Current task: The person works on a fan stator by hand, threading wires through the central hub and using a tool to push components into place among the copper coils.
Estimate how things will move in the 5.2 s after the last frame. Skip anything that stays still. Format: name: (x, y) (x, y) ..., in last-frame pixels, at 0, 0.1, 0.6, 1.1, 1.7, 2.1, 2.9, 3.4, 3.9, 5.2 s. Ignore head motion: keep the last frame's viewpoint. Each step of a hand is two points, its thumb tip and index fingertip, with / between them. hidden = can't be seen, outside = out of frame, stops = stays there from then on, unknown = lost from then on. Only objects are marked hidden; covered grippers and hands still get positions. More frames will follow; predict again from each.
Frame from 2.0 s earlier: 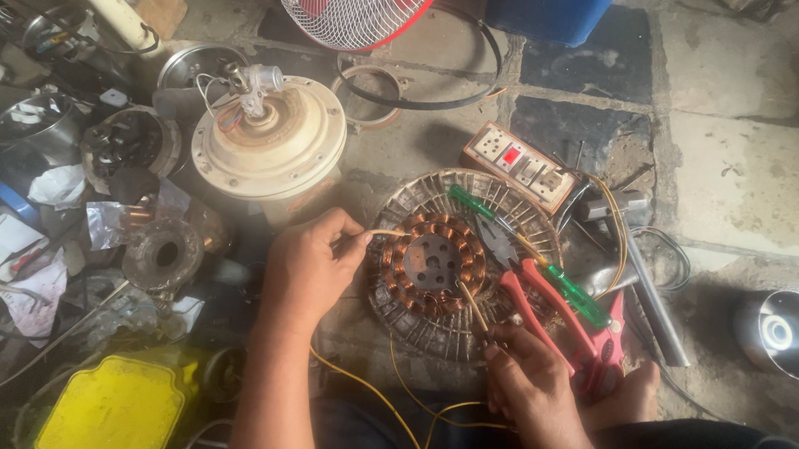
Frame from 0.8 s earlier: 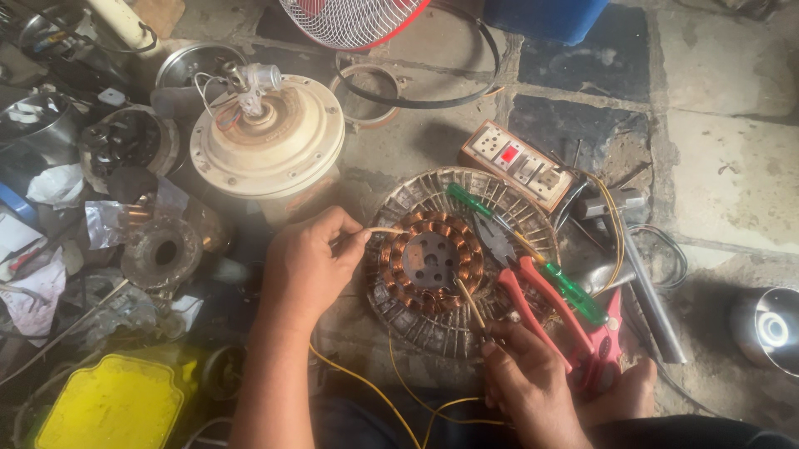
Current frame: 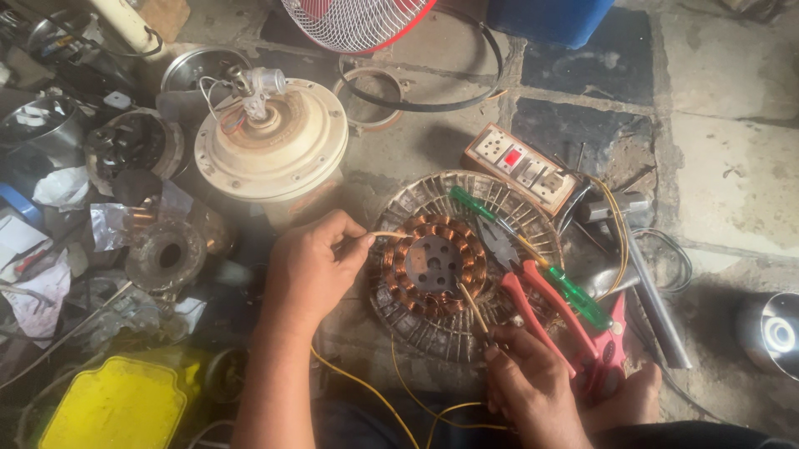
yellow test wire with curved tip: (375, 234) (374, 234) (375, 234) (374, 234) (373, 235) (376, 233) (374, 234) (375, 234) (376, 234) (316, 207)
left hand: (369, 237)/(355, 233) (369, 237)/(355, 233) (370, 237)/(356, 234) (371, 237)/(355, 234) (370, 237)/(354, 234) (371, 236)/(358, 233) (369, 236)/(355, 233) (372, 237)/(356, 232) (370, 238)/(356, 234) (309, 221)/(318, 225)

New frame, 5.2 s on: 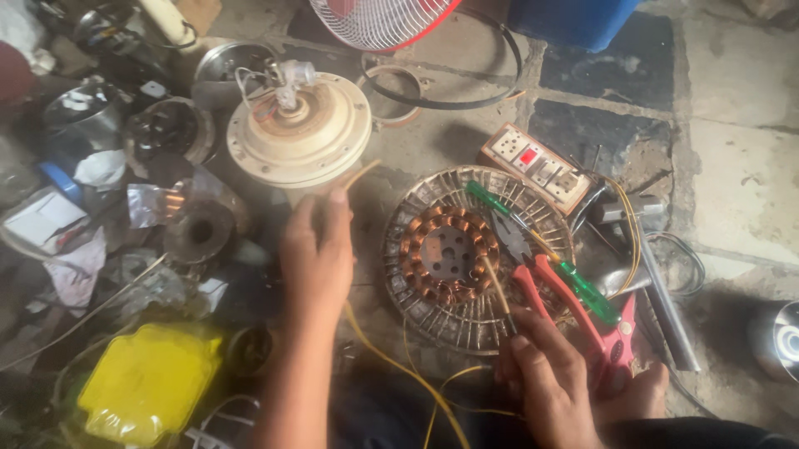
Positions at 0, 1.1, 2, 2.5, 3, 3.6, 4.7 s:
yellow test wire with curved tip: (347, 187) (343, 293) (348, 290) (349, 290) (336, 291) (359, 227) (364, 224)
yellow test wire with black-taped straight probe: (503, 299) (343, 277) (351, 270) (352, 271) (339, 275) (363, 213) (368, 209)
large green-handled screwdriver with yellow shaft: (571, 273) (571, 273) (571, 273) (571, 273) (571, 273) (553, 261) (556, 249)
left hand: (341, 199)/(347, 205) (331, 305)/(350, 314) (339, 304)/(356, 313) (339, 302)/(358, 314) (329, 302)/(350, 313) (348, 239)/(370, 248) (355, 233)/(374, 243)
right hand: (515, 340)/(506, 318) (431, 303)/(428, 288) (437, 312)/(434, 300) (436, 312)/(433, 282) (446, 331)/(436, 315) (556, 253)/(557, 240) (550, 247)/(556, 242)

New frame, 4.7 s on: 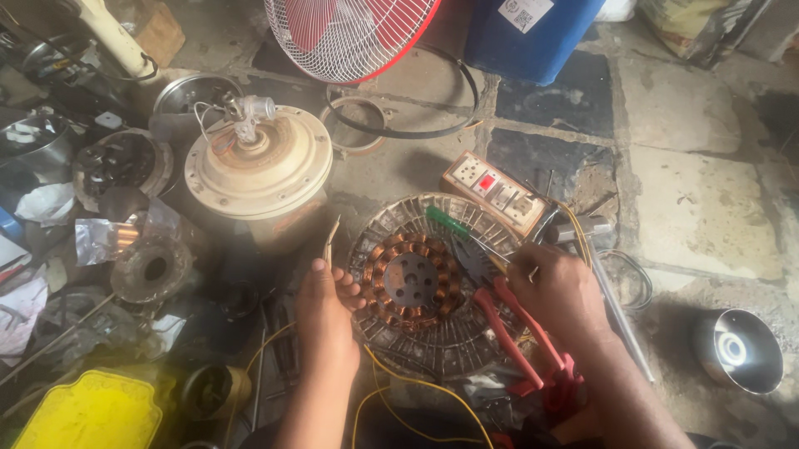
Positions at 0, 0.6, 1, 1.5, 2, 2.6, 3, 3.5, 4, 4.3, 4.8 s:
large green-handled screwdriver with yellow shaft: (519, 271) (568, 280) (561, 249) (518, 303) (509, 289) (510, 296) (507, 296) (506, 297) (506, 295) (506, 295) (467, 264)
right hand: (512, 271)/(517, 266) (564, 256)/(558, 218) (528, 256)/(515, 262) (446, 304)/(455, 298) (442, 302)/(455, 302) (440, 306)/(453, 305) (440, 307)/(452, 305) (440, 307)/(451, 304) (439, 304)/(451, 304) (440, 303)/(449, 303) (408, 276)/(420, 271)

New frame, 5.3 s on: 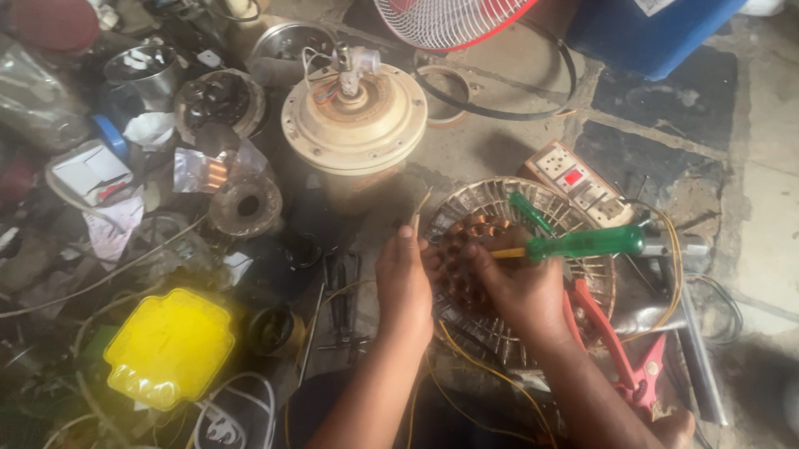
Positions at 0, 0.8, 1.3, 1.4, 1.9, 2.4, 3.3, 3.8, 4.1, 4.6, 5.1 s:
yellow test wire with curved tip: (415, 223) (417, 222) (417, 223) (416, 222) (416, 223) (416, 223) (417, 223) (421, 226) (411, 224) (403, 227) (453, 273)
yellow test wire with black-taped straight probe: (418, 211) (420, 210) (420, 210) (420, 209) (420, 210) (420, 210) (421, 210) (425, 213) (416, 208) (410, 210) (460, 255)
large green-handled screwdriver with yellow shaft: (542, 248) (544, 226) (540, 225) (538, 224) (539, 226) (537, 228) (537, 228) (541, 236) (618, 209) (578, 246) (609, 241)
left hand: (403, 230)/(423, 237) (407, 227)/(427, 240) (406, 228)/(426, 238) (405, 227)/(427, 240) (405, 229)/(425, 236) (406, 230)/(425, 237) (406, 230)/(428, 241) (409, 233)/(430, 246) (402, 231)/(421, 240) (394, 238)/(410, 252) (438, 295)/(459, 292)
right hand: (472, 250)/(484, 252) (482, 242)/(482, 242) (479, 241)/(479, 240) (478, 243)/(478, 243) (476, 244)/(479, 245) (477, 243)/(480, 244) (477, 245)/(479, 244) (480, 250)/(485, 248) (541, 241)/(541, 252) (580, 288)/(586, 272) (469, 380)/(467, 346)

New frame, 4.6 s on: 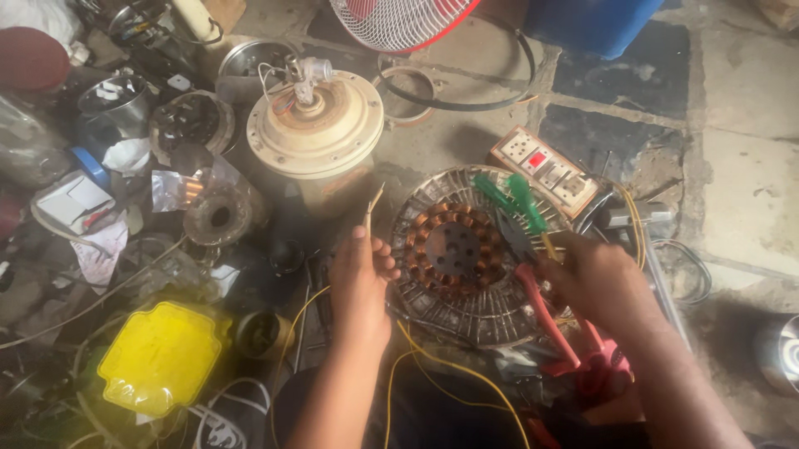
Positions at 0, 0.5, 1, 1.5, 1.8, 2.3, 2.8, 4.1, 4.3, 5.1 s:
yellow test wire with curved tip: (367, 222) (411, 259) (376, 245) (382, 252) stops
yellow test wire with black-taped straight probe: (372, 206) (416, 241) (585, 262) (551, 259) (537, 267) (518, 267) (512, 269) (512, 269) (512, 269) (504, 282)
large green-handled screwdriver with yellow shaft: (537, 224) (563, 217) stops
left hand: (359, 234)/(377, 245) (397, 280)/(420, 277) (362, 248)/(355, 247) (378, 256)/(367, 259) stops
right hand: (541, 264)/(547, 249) (433, 358)/(431, 327) (594, 259)/(586, 239) (576, 271)/(564, 260) (568, 277)/(556, 269) (548, 282)/(541, 267) (533, 284)/(526, 270) (538, 281)/(529, 268) (536, 281)/(528, 269) (530, 293)/(520, 278)

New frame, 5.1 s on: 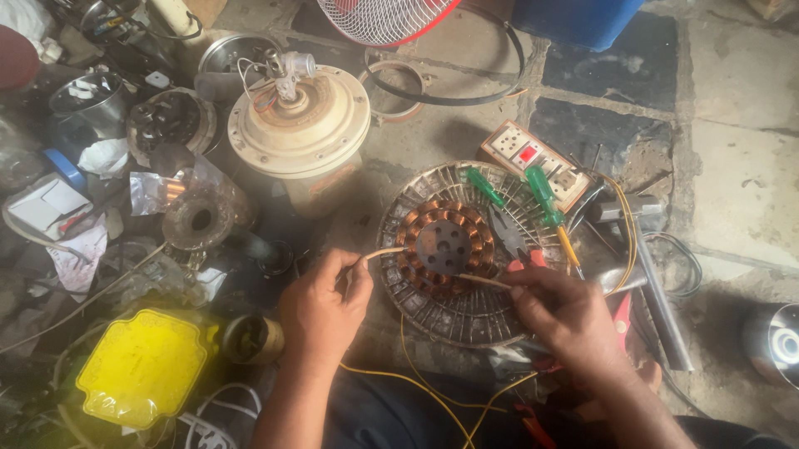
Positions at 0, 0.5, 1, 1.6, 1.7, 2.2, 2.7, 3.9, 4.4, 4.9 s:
yellow test wire with black-taped straight probe: (496, 283) (489, 285) (489, 286) (488, 285) (487, 286) (481, 305) (488, 285) (492, 295) (491, 299) (480, 304)
right hand: (522, 295)/(513, 279) (512, 299)/(509, 284) (516, 302)/(509, 284) (507, 299)/(505, 281) (508, 302)/(506, 284) (505, 320)/(494, 306) (510, 300)/(506, 280) (518, 310)/(512, 290) (518, 313)/(512, 297) (507, 320)/(498, 304)

